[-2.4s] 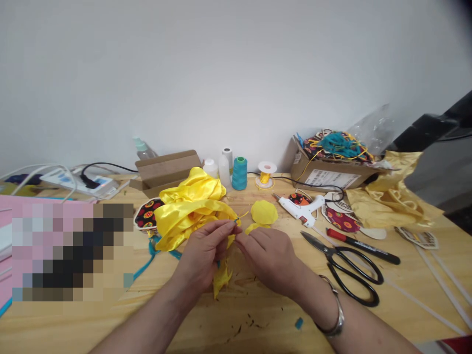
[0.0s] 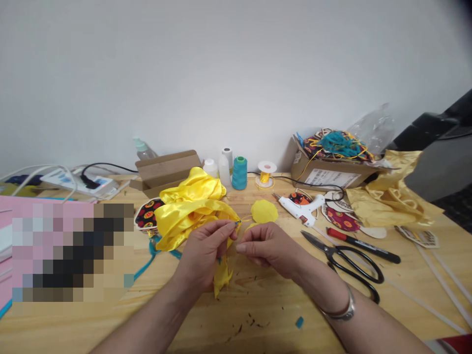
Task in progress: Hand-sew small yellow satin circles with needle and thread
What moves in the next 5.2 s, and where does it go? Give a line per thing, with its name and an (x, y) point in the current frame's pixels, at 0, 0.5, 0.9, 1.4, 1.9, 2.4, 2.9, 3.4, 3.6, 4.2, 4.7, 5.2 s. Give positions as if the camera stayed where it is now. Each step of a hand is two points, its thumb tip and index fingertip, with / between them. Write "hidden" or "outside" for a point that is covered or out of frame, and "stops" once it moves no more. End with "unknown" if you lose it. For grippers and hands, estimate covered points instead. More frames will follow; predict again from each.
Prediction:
small teal fabric strip with yellow cord: (236, 226) (236, 226) (235, 226) (240, 229) (248, 239) (242, 228) (237, 223) (237, 227) (238, 225) (236, 223) (240, 227) (243, 229)
left hand: (235, 223)/(234, 232) (235, 224)/(234, 232) (234, 222)/(234, 229) (240, 231)/(242, 232) (247, 238)/(249, 242) (242, 229)/(240, 233) (236, 223)/(236, 225) (238, 224)/(236, 230) (239, 224)/(237, 228) (235, 223)/(235, 224) (243, 226)/(241, 228) (243, 231)/(243, 236)
right hand: (237, 250)/(247, 255) (237, 252)/(242, 255) (239, 241)/(247, 250) (249, 236)/(245, 238) (251, 228)/(247, 233) (246, 234)/(246, 242) (246, 235)/(248, 249) (247, 246)/(250, 257) (245, 245)/(242, 253) (248, 236)/(247, 238) (249, 222)/(243, 220) (254, 220)/(250, 225)

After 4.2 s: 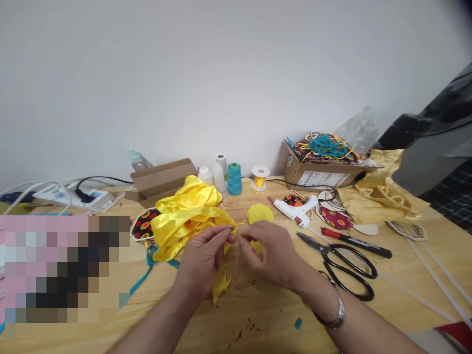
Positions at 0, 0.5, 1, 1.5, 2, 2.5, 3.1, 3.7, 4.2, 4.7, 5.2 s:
small teal fabric strip with yellow cord: (232, 229) (236, 232) (239, 234) (240, 233) (230, 226) (239, 237) (251, 249) (235, 230) (234, 232) (239, 240) (246, 247)
left hand: (231, 229)/(231, 230) (238, 231)/(237, 233) (239, 237)/(239, 242) (237, 235)/(240, 237) (229, 228)/(229, 229) (238, 239)/(243, 244) (249, 251)/(253, 261) (233, 232)/(235, 240) (233, 234)/(236, 240) (239, 241)/(245, 244) (246, 249)/(248, 257)
right hand: (244, 241)/(243, 243) (245, 227)/(239, 226) (249, 224)/(246, 230) (247, 223)/(243, 225) (236, 243)/(229, 239) (247, 233)/(245, 237) (250, 226)/(250, 232) (243, 234)/(247, 241) (241, 245)/(243, 253) (244, 247)/(243, 252) (249, 232)/(248, 239)

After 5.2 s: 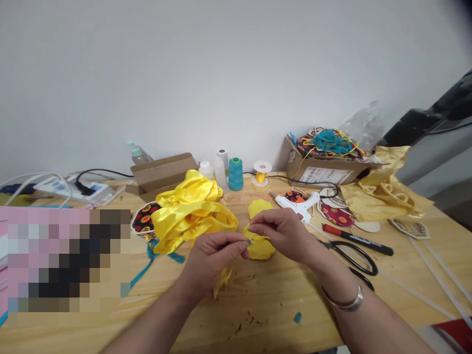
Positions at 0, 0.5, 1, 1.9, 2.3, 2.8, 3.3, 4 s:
small teal fabric strip with yellow cord: (247, 242) (237, 228) (238, 229) (242, 232) (236, 227) (237, 229) (239, 237) (238, 227)
left hand: (246, 243)/(249, 252) (235, 228)/(237, 235) (235, 231)/(237, 236) (239, 233)/(243, 241) (234, 229)/(236, 238) (235, 230)/(236, 237) (241, 240)/(248, 245) (236, 229)/(238, 239)
right hand: (250, 227)/(249, 234) (243, 239)/(243, 246) (242, 243)/(248, 255) (246, 232)/(246, 242) (242, 240)/(237, 245) (246, 244)/(246, 254) (252, 239)/(246, 242) (247, 233)/(245, 242)

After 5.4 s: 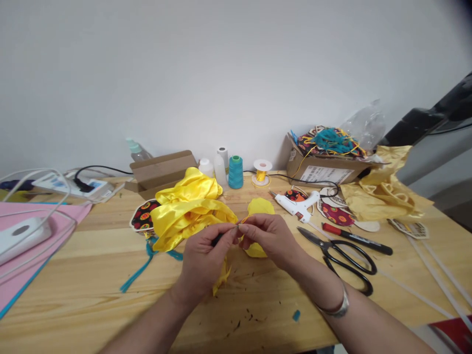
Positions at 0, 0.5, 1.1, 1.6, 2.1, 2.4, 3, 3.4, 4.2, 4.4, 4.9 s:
small teal fabric strip with yellow cord: (237, 227) (242, 231) (244, 228) (244, 228) (226, 216) (223, 212) (222, 213) (223, 215) (225, 218) (223, 216) (223, 215)
large black scissors: (334, 253) (334, 253) (334, 253) (334, 253) (334, 253) (334, 253) (333, 252) (318, 261) (268, 252) (276, 259) (340, 250)
left hand: (234, 233)/(240, 232) (240, 233)/(246, 238) (244, 234)/(250, 226) (242, 234)/(247, 235) (229, 219)/(231, 220) (226, 218)/(226, 220) (223, 219)/(225, 218) (225, 222)/(225, 222) (228, 225)/(228, 226) (225, 222)/(226, 223) (227, 220)/(226, 221)
right hand: (237, 228)/(236, 236) (243, 226)/(247, 235) (245, 226)/(247, 237) (244, 227)/(246, 236) (240, 238)/(236, 243) (242, 264)/(241, 265) (344, 263)/(339, 249) (317, 276)/(314, 250) (272, 256)/(275, 255) (283, 261)/(286, 264) (349, 248)/(342, 250)

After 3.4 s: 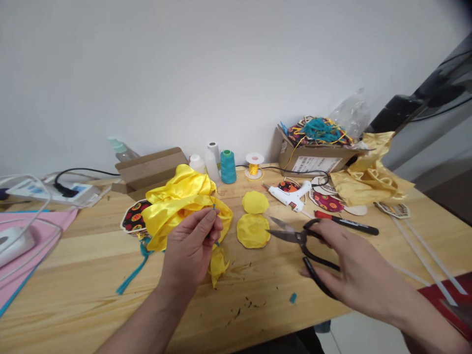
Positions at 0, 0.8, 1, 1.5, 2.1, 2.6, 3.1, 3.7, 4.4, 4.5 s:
small teal fabric strip with yellow cord: (215, 208) (218, 212) (215, 210) (215, 209) (218, 209) (234, 226) (234, 223) (233, 219) (229, 218) (228, 215)
large black scissors: (310, 245) (262, 241) (270, 247) (331, 234) (328, 230) stops
left hand: (218, 215)/(218, 216) (220, 218)/(221, 219) (218, 215)/(218, 216) (220, 214)/(219, 215) (221, 213)/(221, 219) (237, 228)/(238, 234) (257, 252)/(254, 262) (231, 221)/(235, 228) (228, 218)/(232, 224) (228, 217)/(231, 224)
right hand: (310, 260)/(307, 236) (267, 245)/(270, 244) (277, 250)/(281, 251) (340, 231)/(333, 234) (219, 244)/(213, 236) (240, 227)/(243, 232) (241, 245)/(245, 248) (235, 225)/(238, 228) (229, 228)/(230, 234) (234, 226)/(237, 232)

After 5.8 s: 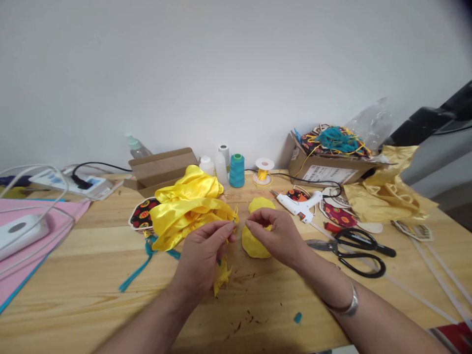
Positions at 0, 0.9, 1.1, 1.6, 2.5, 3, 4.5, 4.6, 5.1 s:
small teal fabric strip with yellow cord: (235, 222) (238, 228) (239, 228) (237, 226) (241, 228) (244, 230) stops
left hand: (235, 225)/(234, 232) (235, 229)/(229, 240) (235, 228)/(231, 238) (237, 226)/(235, 234) (240, 232)/(240, 239) (241, 236)/(247, 236) (244, 236)/(248, 240) stops
right hand: (249, 223)/(246, 227) (249, 232)/(241, 237) (246, 235)/(241, 240) (243, 228)/(244, 232) (249, 236)/(248, 242) (251, 238)/(249, 243) (254, 232)/(256, 239) (253, 232)/(255, 239) (249, 233)/(249, 239)

